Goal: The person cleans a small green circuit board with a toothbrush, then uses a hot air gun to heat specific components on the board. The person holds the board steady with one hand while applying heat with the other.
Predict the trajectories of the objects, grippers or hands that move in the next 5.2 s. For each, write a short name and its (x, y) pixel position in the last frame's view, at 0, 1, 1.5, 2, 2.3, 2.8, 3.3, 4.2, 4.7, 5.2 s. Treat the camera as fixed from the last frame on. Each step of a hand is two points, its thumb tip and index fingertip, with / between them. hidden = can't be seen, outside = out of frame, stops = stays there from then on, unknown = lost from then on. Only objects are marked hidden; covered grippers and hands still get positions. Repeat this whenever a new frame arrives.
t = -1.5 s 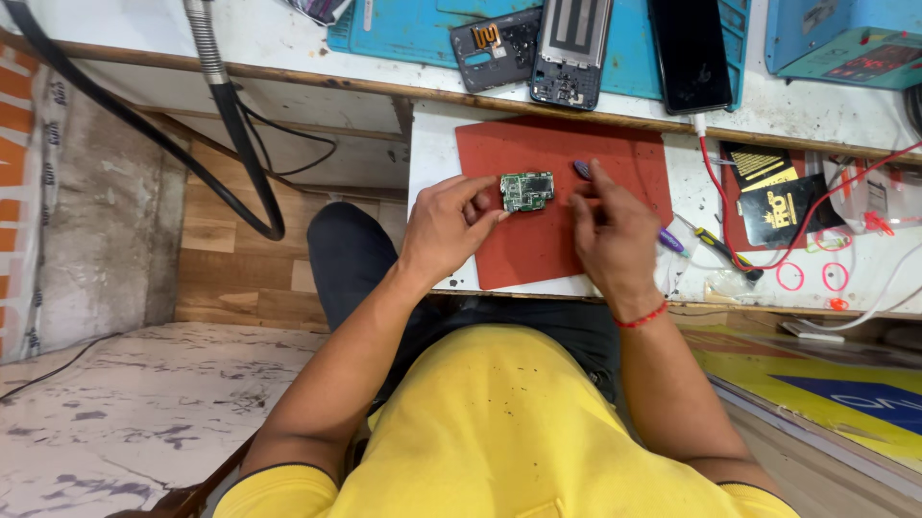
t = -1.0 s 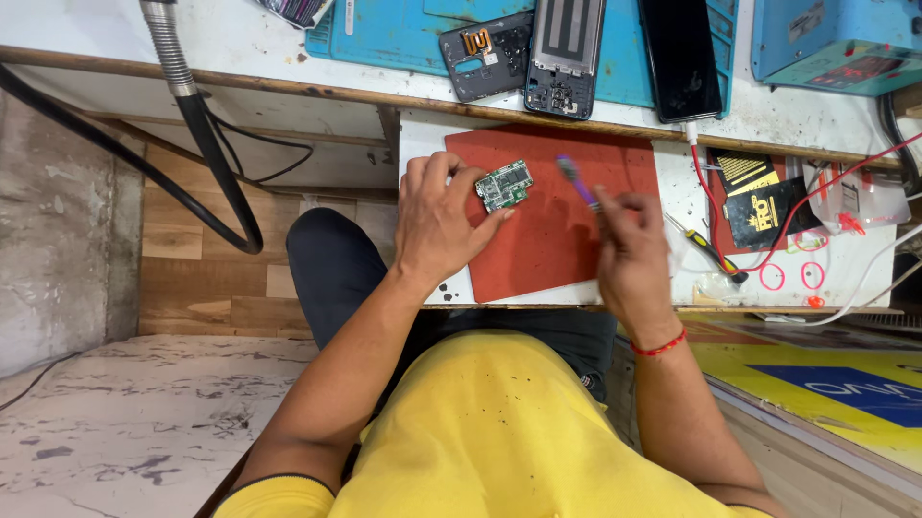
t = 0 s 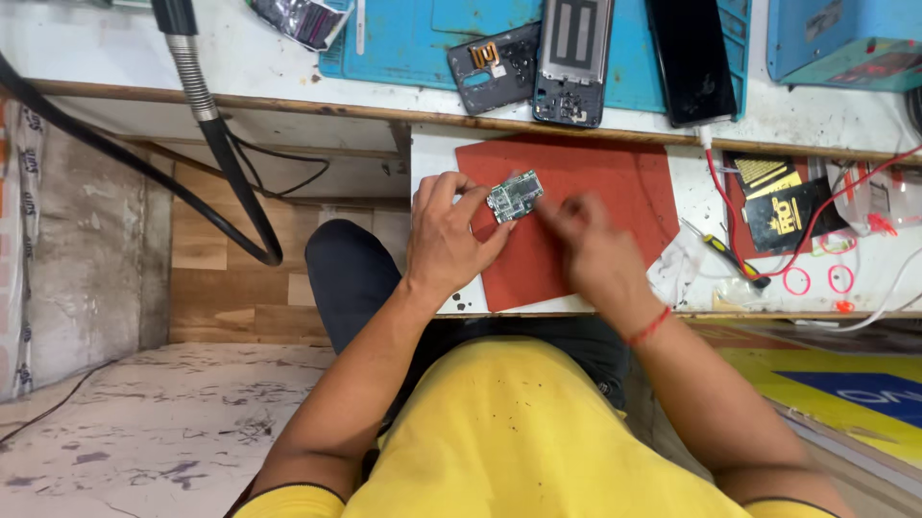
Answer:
purple and teal toothbrush: (530, 196) (514, 210) (529, 179) (522, 191) (506, 188) (518, 181) (506, 200) (511, 205) (507, 202) (512, 183)
left hand: (507, 222)/(491, 187) (510, 225)/(492, 189) (535, 252)/(519, 211) (609, 368)/(610, 299) (499, 219)/(485, 157) (500, 227)/(486, 181) (502, 228)/(486, 186) (509, 225)/(489, 188) (504, 224)/(483, 188) (658, 494)/(688, 399)
right hand: (576, 249)/(534, 206) (566, 248)/(527, 204) (555, 251)/(532, 195) (536, 267)/(527, 201) (541, 230)/(513, 181) (553, 227)/(522, 182) (562, 237)/(526, 192) (565, 249)/(529, 204) (555, 244)/(520, 198) (545, 228)/(524, 192)

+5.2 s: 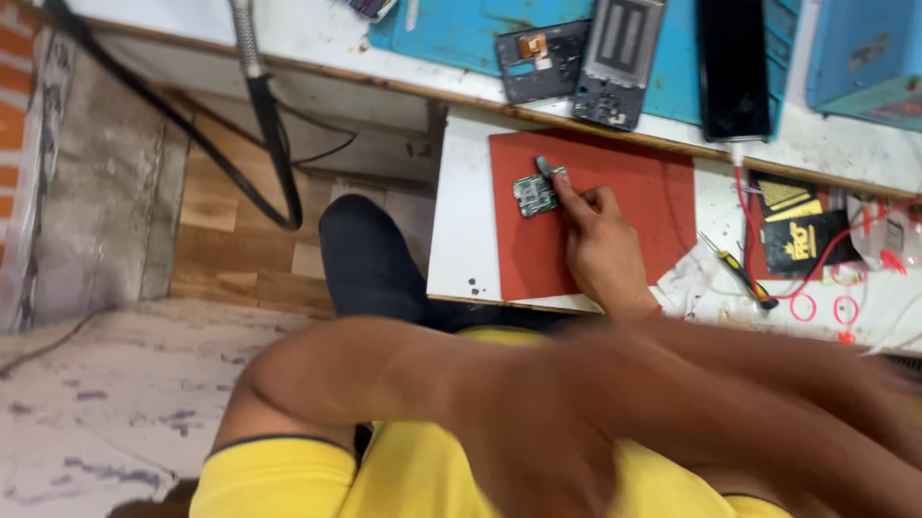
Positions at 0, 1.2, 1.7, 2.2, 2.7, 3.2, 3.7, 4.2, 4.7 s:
small green circuit board: (537, 193) (549, 202) (546, 194) (548, 190) (543, 169) stops
purple and teal toothbrush: (546, 168) (568, 182) (573, 172) (562, 186) (556, 179) (530, 182) (542, 160) (541, 185) (548, 176)
left hand: (705, 459)/(746, 371) (548, 234)/(530, 185) (536, 227)/(526, 189) (539, 223)/(526, 184) (535, 197)/(518, 158) (531, 207)/(516, 169) (531, 204)/(517, 158) (528, 201)/(522, 148) (531, 207)/(520, 164)
right hand: (574, 217)/(557, 179) (598, 235)/(578, 179) (594, 245)/(563, 190) (592, 244)/(559, 195) (592, 230)/(568, 176) (579, 228)/(548, 186) (585, 221)/(548, 181) (576, 238)/(545, 185) (581, 230)/(550, 183)

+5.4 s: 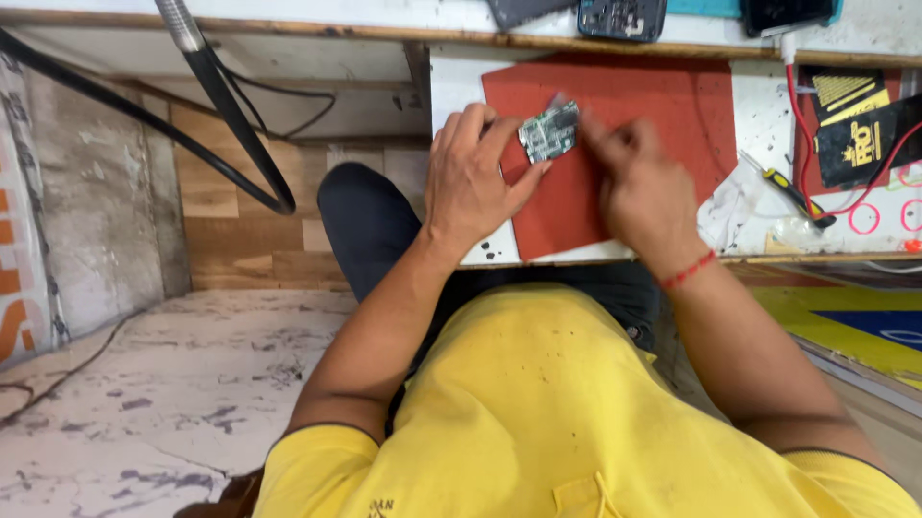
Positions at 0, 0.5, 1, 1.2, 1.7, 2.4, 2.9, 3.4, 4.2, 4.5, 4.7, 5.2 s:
purple and teal toothbrush: (563, 105) (556, 94) (531, 142) (542, 141) (552, 129) (567, 143) (576, 115) (560, 116) (553, 90) (530, 140) (522, 145) (537, 135)
left hand: (540, 163)/(519, 121) (542, 165)/(518, 116) (538, 161)/(517, 116) (540, 165)/(520, 122) (539, 166)/(516, 126) (541, 183)/(519, 146) (545, 181)/(518, 144) (536, 179)/(511, 141) (536, 153)/(513, 112) stops
right hand: (606, 182)/(566, 132) (614, 158)/(570, 113) (608, 171)/(558, 132) (624, 165)/(575, 126) (606, 182)/(563, 133) (605, 190)/(579, 127) (608, 196)/(580, 137) (593, 192)/(569, 133) (601, 169)/(568, 111) (605, 175)/(557, 135) (597, 169)/(551, 135) (609, 170)/(559, 127)

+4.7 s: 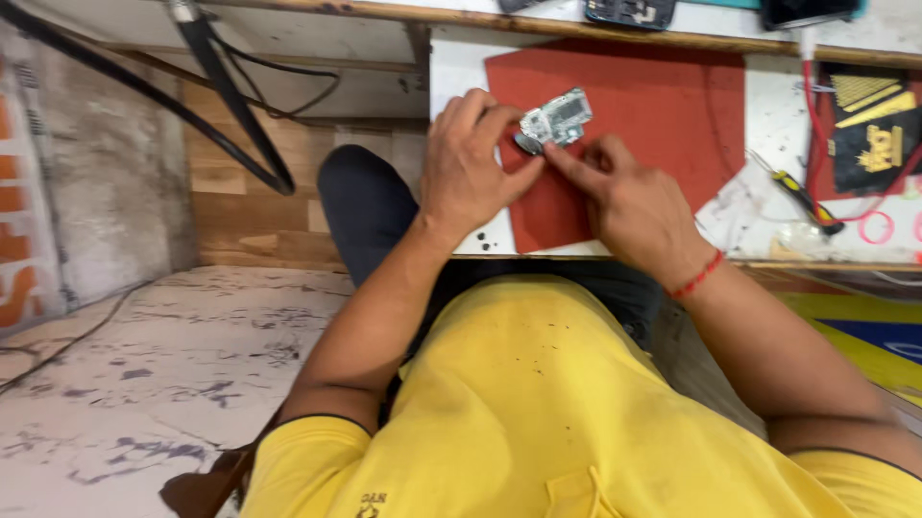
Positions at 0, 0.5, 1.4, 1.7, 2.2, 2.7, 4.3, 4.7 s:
purple and teal toothbrush: (530, 144) (547, 132) (547, 137) (541, 136) (545, 132) (575, 82) (684, 124) (733, 130)
black hot air gun with hose: (183, 9) (183, 9) (183, 9) (183, 9) (183, 9) (183, 9) (183, 9) (352, 82)
left hand: (541, 160)/(517, 120) (543, 158)/(520, 114) (537, 160)/(511, 102) (533, 159)/(511, 102) (543, 162)/(524, 115) (544, 162)/(522, 118) (281, 1)/outside unknown
right hand: (606, 168)/(559, 134) (618, 169)/(568, 126) (600, 190)/(551, 135) (598, 183)/(552, 129) (603, 178)/(555, 125) (614, 156)/(564, 104) (656, 159)/(678, 109) (614, 176)/(639, 118)

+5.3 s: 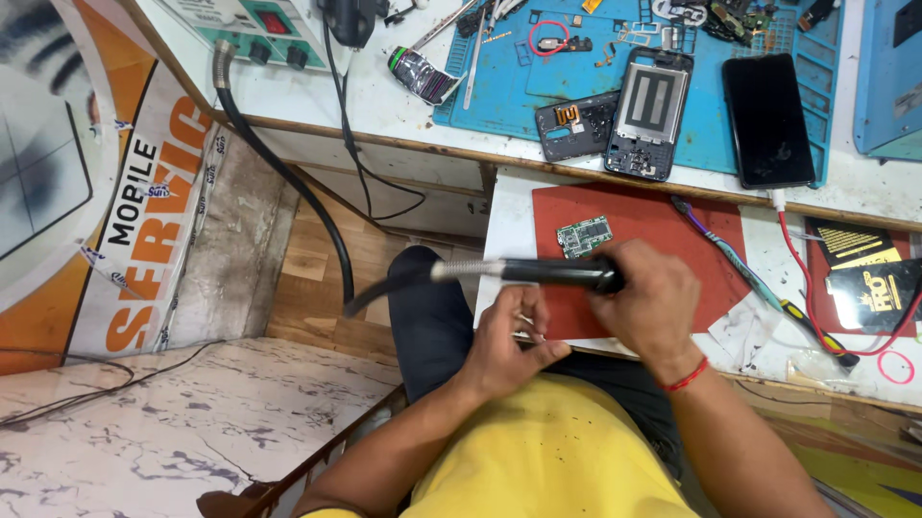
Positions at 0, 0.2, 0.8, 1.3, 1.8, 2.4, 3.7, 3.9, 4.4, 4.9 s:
small green circuit board: (585, 236) (585, 236) (585, 236) (576, 250) (571, 254) (569, 250) stops
black hot air gun with hose: (562, 273) (520, 298) (473, 269) (488, 278) (475, 277) (481, 279) (491, 292) stops
left hand: (570, 349)/(542, 307) (536, 300)/(536, 273) (491, 266)/(491, 251) (512, 266)/(507, 251) (506, 271)/(501, 256) (504, 271)/(498, 257) (507, 274)/(501, 258) (504, 275)/(498, 260) (509, 275)/(502, 260) (499, 278)/(495, 261)
right hand: (590, 278)/(594, 258) (568, 303)/(571, 262) (609, 259)/(600, 206) (594, 251)/(583, 220) (583, 262)/(573, 230) (596, 260)/(588, 235) (596, 258)/(590, 232) (596, 257)/(589, 232) (598, 259)/(594, 233) (604, 257)/(599, 234)

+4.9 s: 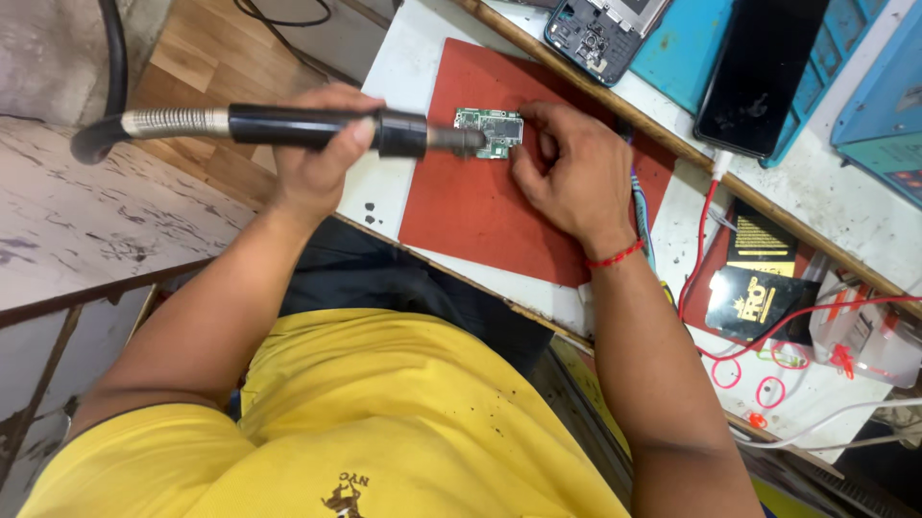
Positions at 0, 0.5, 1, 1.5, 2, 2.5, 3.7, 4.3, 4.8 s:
black hot air gun with hose: (329, 129) (329, 132) (347, 133) (348, 134) (350, 139) (341, 125) stops
left hand: (365, 127)/(371, 104) (368, 127)/(369, 103) (384, 135)/(401, 110) (383, 128)/(386, 104) (385, 139)/(388, 110) (387, 133)/(389, 100) (380, 126)/(381, 92) (387, 132)/(386, 96) (385, 137)/(383, 100)

